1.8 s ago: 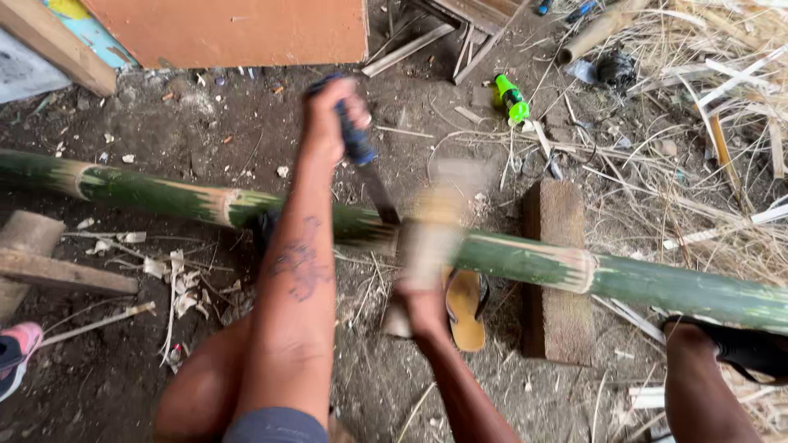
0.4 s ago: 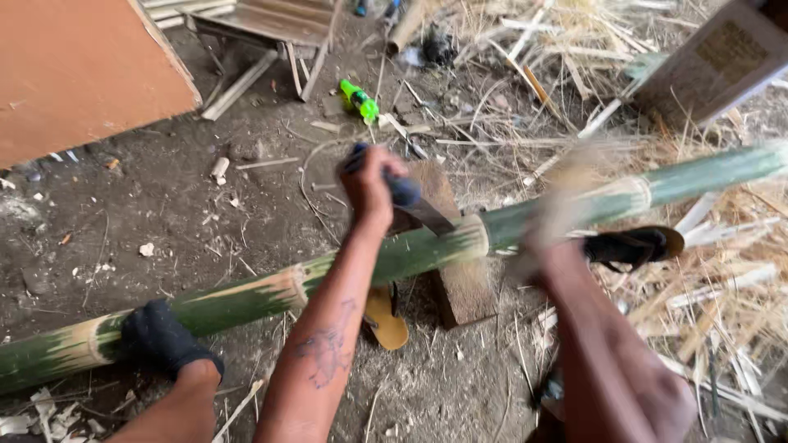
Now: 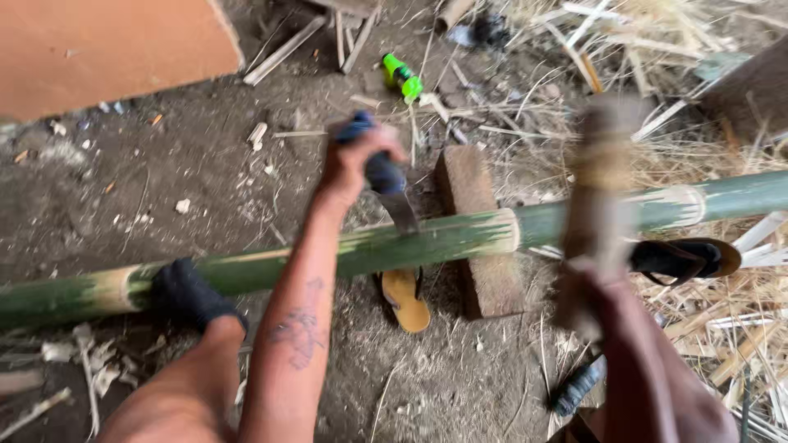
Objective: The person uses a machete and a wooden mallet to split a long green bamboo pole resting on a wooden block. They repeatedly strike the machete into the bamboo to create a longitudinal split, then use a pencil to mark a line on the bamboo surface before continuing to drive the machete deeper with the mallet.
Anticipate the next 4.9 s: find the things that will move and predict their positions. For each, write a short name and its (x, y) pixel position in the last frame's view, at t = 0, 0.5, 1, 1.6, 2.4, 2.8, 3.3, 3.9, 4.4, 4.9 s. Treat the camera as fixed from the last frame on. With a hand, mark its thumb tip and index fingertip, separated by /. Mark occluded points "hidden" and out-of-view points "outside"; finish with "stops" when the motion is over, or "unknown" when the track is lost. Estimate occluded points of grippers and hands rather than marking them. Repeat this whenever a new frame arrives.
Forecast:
machete with blue handle: (387, 180) (373, 182) (329, 181) (238, 202) (320, 182) (475, 206) (444, 197) (381, 167) (349, 152) (311, 162)
wooden mallet: (597, 209) (444, 243) (366, 255) (309, 273) (390, 263) (492, 238) outside (707, 216) (514, 203) (412, 224)
left hand: (382, 137)/(382, 146) (389, 114)/(388, 137) (339, 122)/(340, 142) (227, 142)/(231, 155) (333, 174)/(321, 187) (493, 201)/(475, 212) (407, 168)/(411, 175) (351, 120)/(355, 136) (351, 103)/(355, 111) (300, 106)/(307, 127)
right hand: (585, 271)/(565, 276) (450, 286)/(451, 274) (367, 291)/(373, 282) (310, 319)/(321, 306) (399, 313)/(412, 284) (458, 281)/(501, 269) (773, 261)/outside (633, 249)/(640, 241) (498, 255)/(492, 250) (411, 275)/(407, 256)

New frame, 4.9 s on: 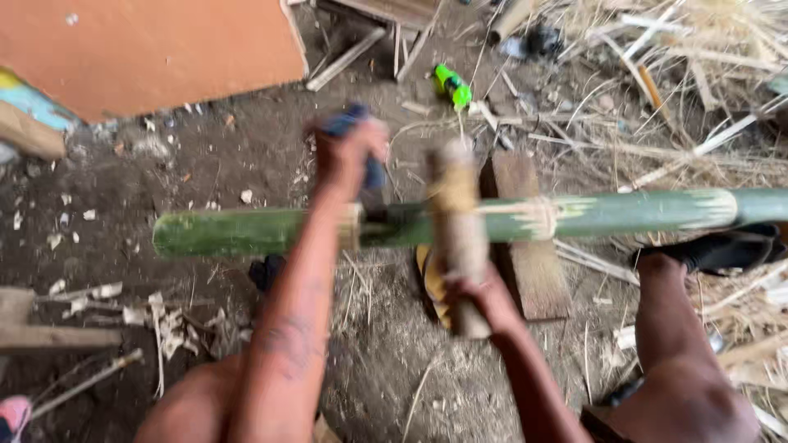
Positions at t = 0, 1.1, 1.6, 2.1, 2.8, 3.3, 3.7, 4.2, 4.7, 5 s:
machete with blue handle: (369, 170) (290, 175) (292, 146) (158, 180) (235, 185) (363, 130) (600, 231) (659, 270) (704, 235) (614, 196)
wooden mallet: (458, 234) (383, 239) (331, 261) (248, 247) (249, 267) (446, 233) (616, 265) (645, 328) (590, 321) (590, 321)
long green bamboo pole: (492, 221) (492, 221) (492, 221) (492, 221) (492, 221) (492, 221) (492, 221) (492, 221) (537, 245) (480, 244)
left hand: (363, 118)/(367, 138) (299, 136)/(301, 148) (307, 150)/(303, 152) (157, 160)/(163, 167) (248, 188)/(231, 194) (381, 135)/(355, 133) (642, 327)/(634, 303) (644, 385)/(647, 376) (579, 254)/(599, 206) (539, 256)/(544, 205)
right hand: (456, 283)/(452, 265) (378, 287)/(383, 266) (308, 299)/(320, 281) (241, 296)/(261, 271) (234, 293)/(229, 289) (456, 274)/(462, 247) (558, 301)/(580, 298) (669, 324)/(638, 303) (666, 256)/(676, 257) (589, 230)/(603, 231)

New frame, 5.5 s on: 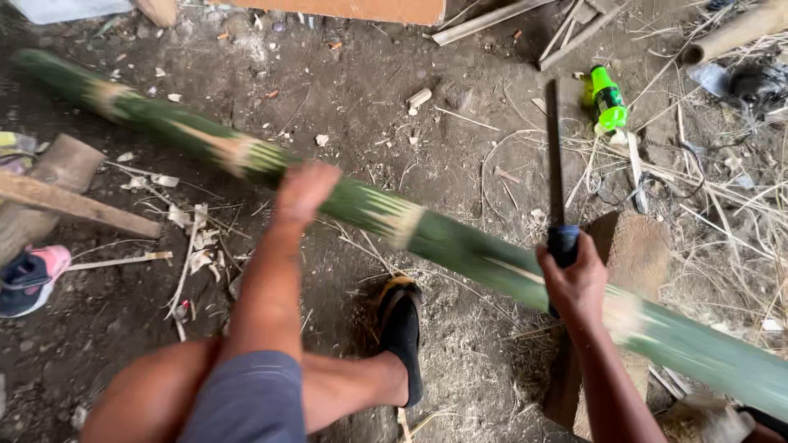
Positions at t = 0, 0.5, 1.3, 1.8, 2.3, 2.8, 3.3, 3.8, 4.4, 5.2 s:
machete with blue handle: (558, 203) (550, 199) (739, 298) (718, 276) (766, 258) (545, 226) (681, 253) (767, 377) (713, 393) (725, 371)
wooden mallet: (704, 421) (704, 421) (704, 421) (704, 421) (704, 421) (704, 421) (704, 421) (704, 421) (704, 421) outside
long green bamboo pole: (394, 221) (420, 228) (541, 274) (494, 254) (451, 246) (439, 271) (447, 246) (472, 261) (467, 249) (481, 253)
left hand: (316, 193)/(331, 165) (501, 253)/(511, 220) (524, 297)/(538, 261) (468, 234)/(475, 235) (413, 237)/(438, 226) (326, 169)/(341, 165) (552, 309)/(566, 277) (547, 315)/(577, 262) (536, 296)/(569, 261) (758, 387)/(742, 351)
right hand: (544, 245)/(563, 238) (529, 242)/(544, 240) (711, 349)/(733, 340) (698, 319)/(728, 313) (699, 312)/(717, 327) (526, 272)/(536, 270) (638, 318)/(652, 314) (724, 406)/(726, 414) (700, 418)/(689, 407) (629, 432)/outside

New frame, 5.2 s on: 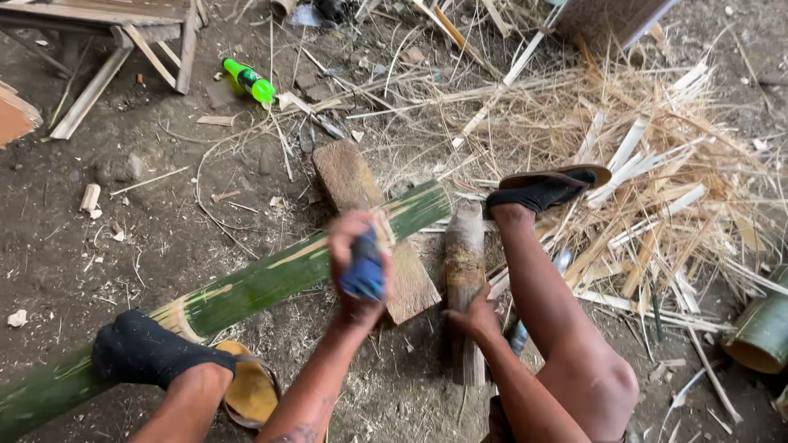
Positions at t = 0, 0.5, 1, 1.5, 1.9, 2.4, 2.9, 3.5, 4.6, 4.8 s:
machete with blue handle: (364, 261) (360, 267) (480, 274) (477, 261) (473, 250) (449, 142) (354, 208) (298, 196) (452, 230) (455, 230)
wooden mallet: (465, 289) (490, 228) (479, 216) (480, 212) (485, 207) (464, 239) (600, 167) (534, 170) (456, 187) (456, 195)
left hand: (382, 254)/(366, 235) (392, 240)/(394, 235) (531, 348)/(528, 322) (540, 348)/(528, 317) (524, 328)/(514, 299) (474, 152)/(461, 153) (338, 188)/(353, 195) (275, 168)/(282, 167) (514, 293)/(513, 282) (510, 294)/(509, 280)
right hand: (450, 299)/(492, 271) (478, 250)/(500, 226) (487, 217)/(514, 193) (490, 216)/(516, 193) (488, 237)/(509, 217) (475, 277)/(500, 232) (500, 243)/(512, 203) (446, 252)/(456, 222) (497, 202)/(496, 206) (498, 198)/(497, 202)

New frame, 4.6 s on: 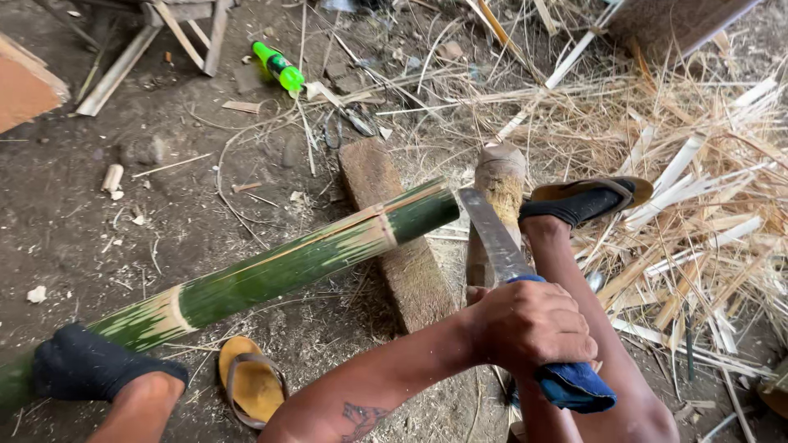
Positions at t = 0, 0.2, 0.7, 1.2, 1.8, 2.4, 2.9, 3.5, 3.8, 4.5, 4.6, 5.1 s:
machete with blue handle: (515, 277) (517, 277) (516, 278) (452, 182) (342, 217) (304, 201) (523, 308) (525, 301) (441, 240) (325, 205) (346, 195) (439, 309)
wooden mallet: (497, 209) (495, 217) (491, 221) (726, 215) (719, 193) (487, 238) (496, 228) (500, 230) (684, 232) (552, 190) (422, 247) (499, 242)
left hand: (586, 365)/(586, 350) (579, 363)/(580, 346) (576, 370)/(575, 348) (468, 164)/(473, 171) (315, 182)/(318, 177) (342, 194)/(348, 194) (592, 400)/(589, 385) (587, 389)/(578, 372) (484, 231)/(487, 229) (302, 172)/(312, 168) (347, 188)/(348, 180) (493, 342)/(485, 314)
right hand: (539, 229)/(537, 233) (539, 225)/(538, 228) (538, 212)/(538, 214) (638, 253)/(644, 238) (605, 222)/(639, 180) (470, 310)/(505, 263) (536, 224)/(539, 218) (527, 235)/(532, 234) (612, 289)/(621, 278) (482, 280)/(520, 247) (423, 313)/(466, 261) (508, 250)/(522, 232)

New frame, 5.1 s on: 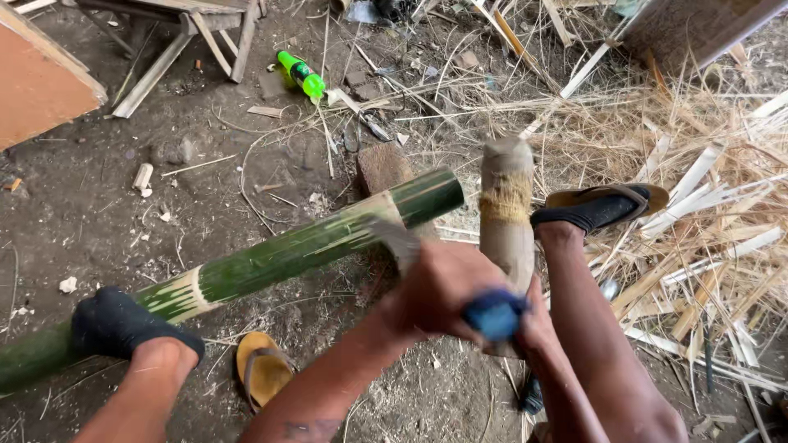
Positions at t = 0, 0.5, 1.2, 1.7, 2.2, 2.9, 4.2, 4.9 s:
machete with blue handle: (443, 277) (528, 262) (521, 252) (471, 252) (387, 169) (516, 321) (467, 236) (409, 195)
wooden mallet: (506, 234) (495, 214) (528, 217) (488, 237) (685, 186) (531, 238) (780, 230) (448, 285)
left hand: (494, 307)/(487, 282) (587, 336)/(584, 327) (582, 325)/(571, 312) (528, 260)/(515, 247) (367, 106)/(370, 113) (566, 364)/(559, 329) (504, 224)/(506, 229) (433, 205)/(421, 206)
right hand: (515, 241)/(529, 225) (549, 224)/(547, 225) (541, 238)/(544, 222) (478, 310)/(510, 259) (505, 264)/(528, 211) (514, 293)/(539, 264) (616, 288)/(626, 247) (448, 334)/(474, 274)

